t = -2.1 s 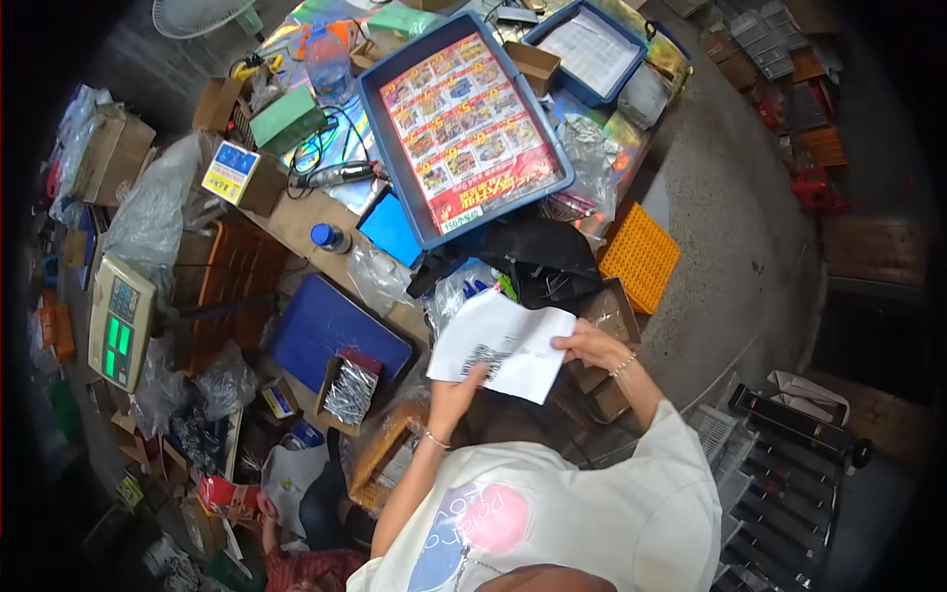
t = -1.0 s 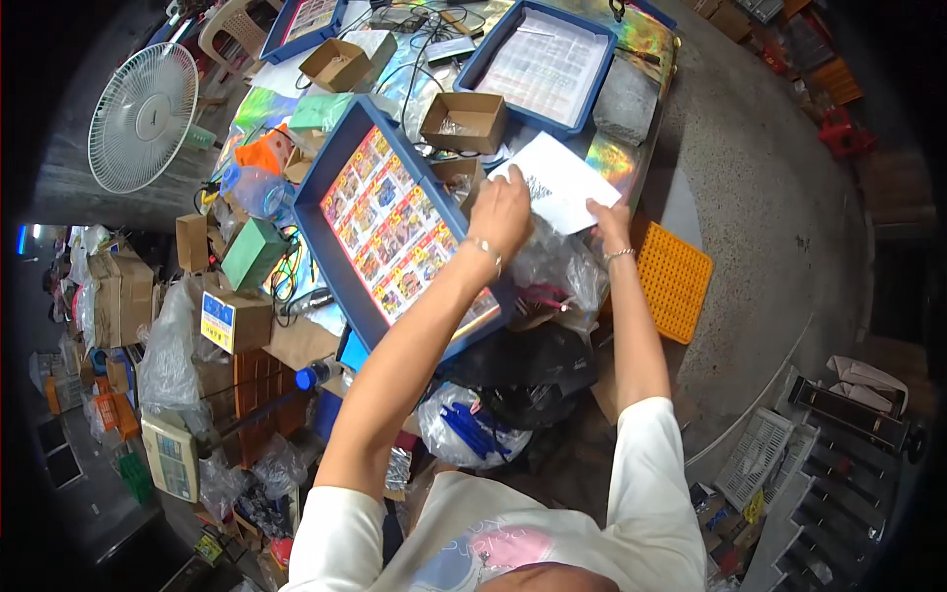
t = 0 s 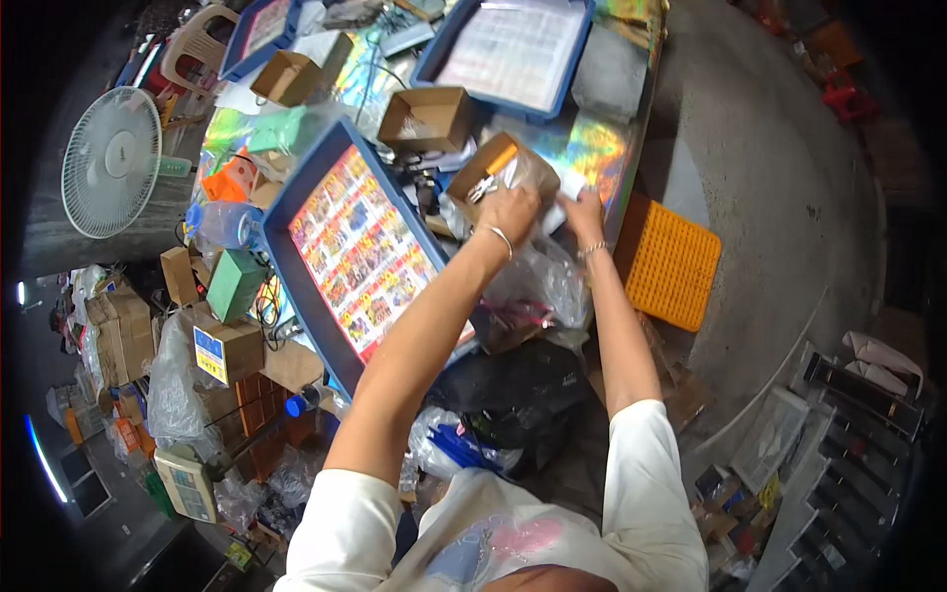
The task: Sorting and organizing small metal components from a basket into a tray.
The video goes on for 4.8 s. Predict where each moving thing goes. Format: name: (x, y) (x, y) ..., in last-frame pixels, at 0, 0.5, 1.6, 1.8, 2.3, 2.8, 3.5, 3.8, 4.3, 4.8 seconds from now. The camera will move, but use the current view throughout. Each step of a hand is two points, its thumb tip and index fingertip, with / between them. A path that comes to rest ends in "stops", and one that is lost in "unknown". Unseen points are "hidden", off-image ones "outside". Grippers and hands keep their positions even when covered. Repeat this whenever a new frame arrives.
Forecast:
small cardboard box with metal parts and a yellow tool: (502, 176) (486, 197) hidden hidden hidden hidden hidden hidden hidden hidden
handful of thin metal strips: hidden hidden hidden hidden hidden hidden hidden hidden (531, 484) (513, 478)
left hand: (522, 203)/(525, 190) (474, 262)/(490, 242) (494, 529)/(499, 527) (504, 526)/(507, 523) (513, 502)/(516, 500) (527, 473)/(529, 473) (522, 470)/(532, 473) (525, 469)/(536, 470) (530, 484)/(535, 480) (512, 476)/(517, 476)
right hand: (557, 194)/(566, 203) (601, 179)/(605, 162) (375, 513)/(367, 518) (421, 489)/(414, 493) (491, 453)/(489, 454) (507, 469)/(502, 473) (500, 478)/(496, 479) (501, 477)/(497, 478) (505, 474)/(503, 474) (507, 469)/(505, 468)

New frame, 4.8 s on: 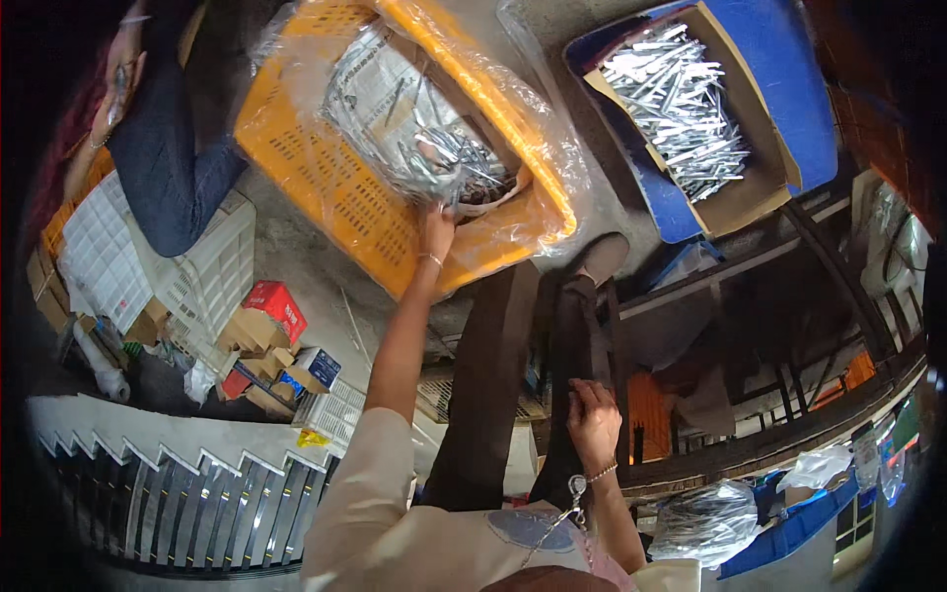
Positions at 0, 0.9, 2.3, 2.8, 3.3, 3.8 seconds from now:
handful of thin metal strips: (441, 198) (426, 234) hidden hidden hidden hidden
left hand: (451, 205)/(442, 207) (433, 223)/(440, 235) (367, 364)/(366, 352) (446, 351)/(461, 347) (460, 371)/(471, 375) (425, 354)/(429, 347)
right hand: (580, 397)/(578, 382) (563, 396)/(563, 386) (635, 357)/(634, 333) (644, 373)/(640, 347) (644, 380)/(634, 369) (603, 399)/(603, 394)

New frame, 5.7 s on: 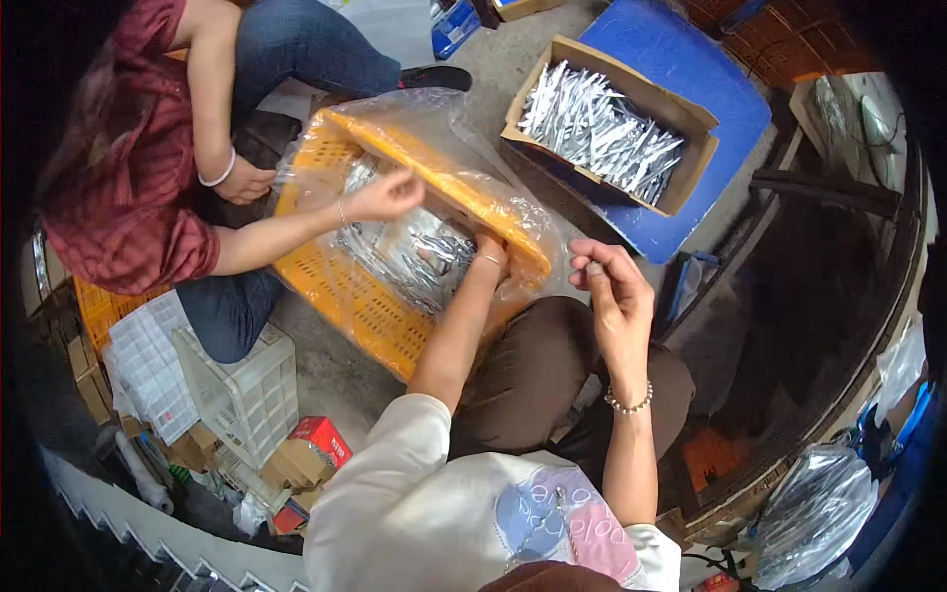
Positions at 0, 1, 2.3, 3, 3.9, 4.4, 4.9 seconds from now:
left hand: (502, 203)/(504, 202) (462, 223)/(468, 224) (449, 240)/(454, 238) (622, 153)/(619, 146) (463, 410)/(475, 412) (459, 419)/(471, 417) (464, 460)/(474, 455)
right hand: (594, 266)/(581, 250) (562, 266)/(544, 251) (608, 277)/(601, 259) (591, 259)/(588, 228) (679, 323)/(666, 303) (690, 350)/(679, 334) (676, 377)/(662, 359)

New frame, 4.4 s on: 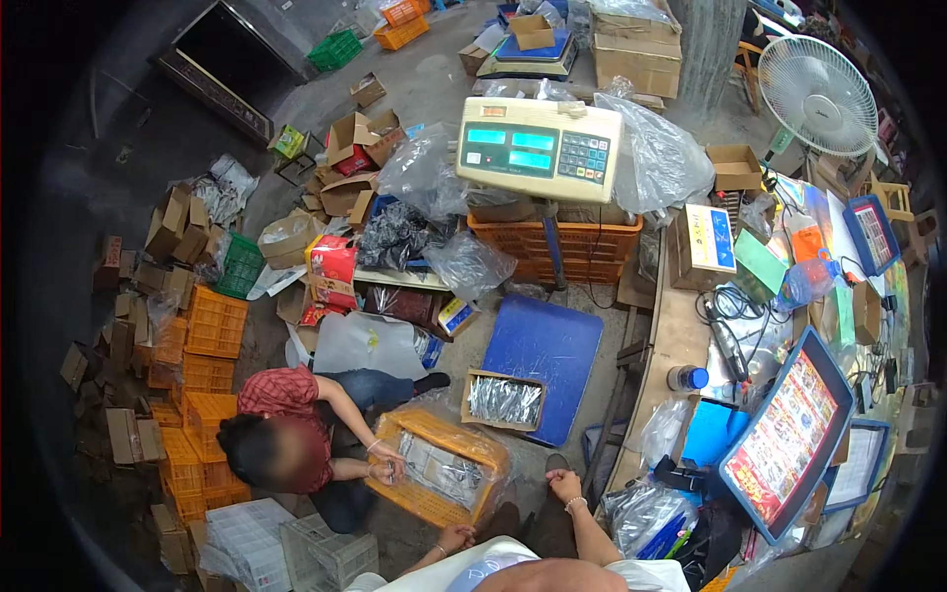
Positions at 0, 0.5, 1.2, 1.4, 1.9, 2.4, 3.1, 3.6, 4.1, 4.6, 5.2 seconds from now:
left hand: (469, 529)/(474, 529) (470, 541)/(475, 540) (472, 550)/(478, 548) (474, 556)/(479, 554) (475, 561)/(479, 559) (467, 566)/(471, 563) (474, 565)/(478, 563) (473, 566)/(478, 563) (464, 565)/(470, 564) (437, 566)/(440, 564) (445, 561)/(448, 558)
right hand: (554, 479)/(549, 475) (552, 491)/(546, 487) (553, 508)/(545, 506) (562, 518)/(552, 515) (551, 525)/(540, 521) (542, 528)/(529, 525) (547, 530)/(544, 529) (537, 534)/(544, 532) (528, 534)/(532, 534) (765, 516)/(780, 503) (763, 478)/(752, 478)

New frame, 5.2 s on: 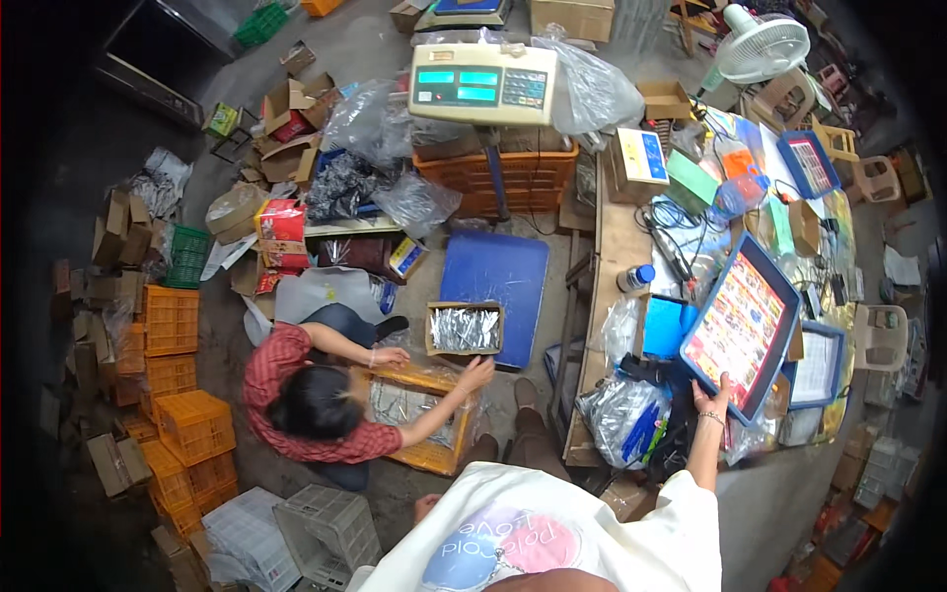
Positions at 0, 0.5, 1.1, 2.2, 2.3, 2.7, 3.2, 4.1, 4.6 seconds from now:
blue plastic tray lined with a colorful flyer: (741, 326) (759, 330) (806, 225) (496, 348) (496, 348) (482, 347) (487, 334) stops
right hand: (727, 373)/(715, 375) (732, 390)/(733, 386) (785, 370)/(787, 364) (550, 370)/(553, 369) (544, 368)/(549, 368) (523, 346)/(537, 347) (527, 343)/(544, 332) (556, 113)/(565, 106) (560, 103)/(559, 101)

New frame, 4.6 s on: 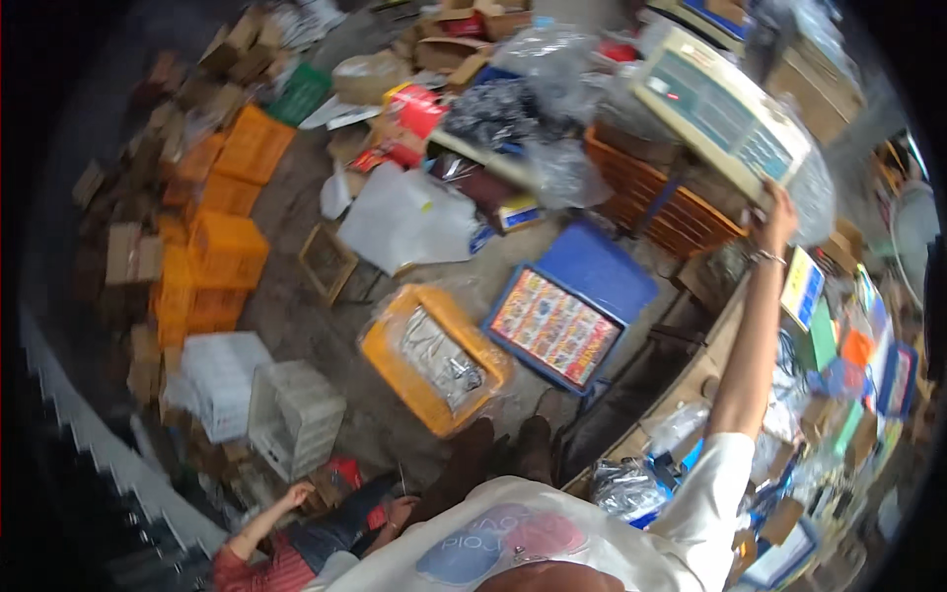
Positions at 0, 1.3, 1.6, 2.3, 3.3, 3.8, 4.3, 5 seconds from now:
right hand: (770, 184)/(768, 179) (502, 443)/(495, 431) (500, 407)/(492, 396) (516, 410)/(508, 405) (522, 406)/(520, 404) (508, 404)/(507, 402) (488, 406)/(484, 402) (455, 469)/(439, 462)

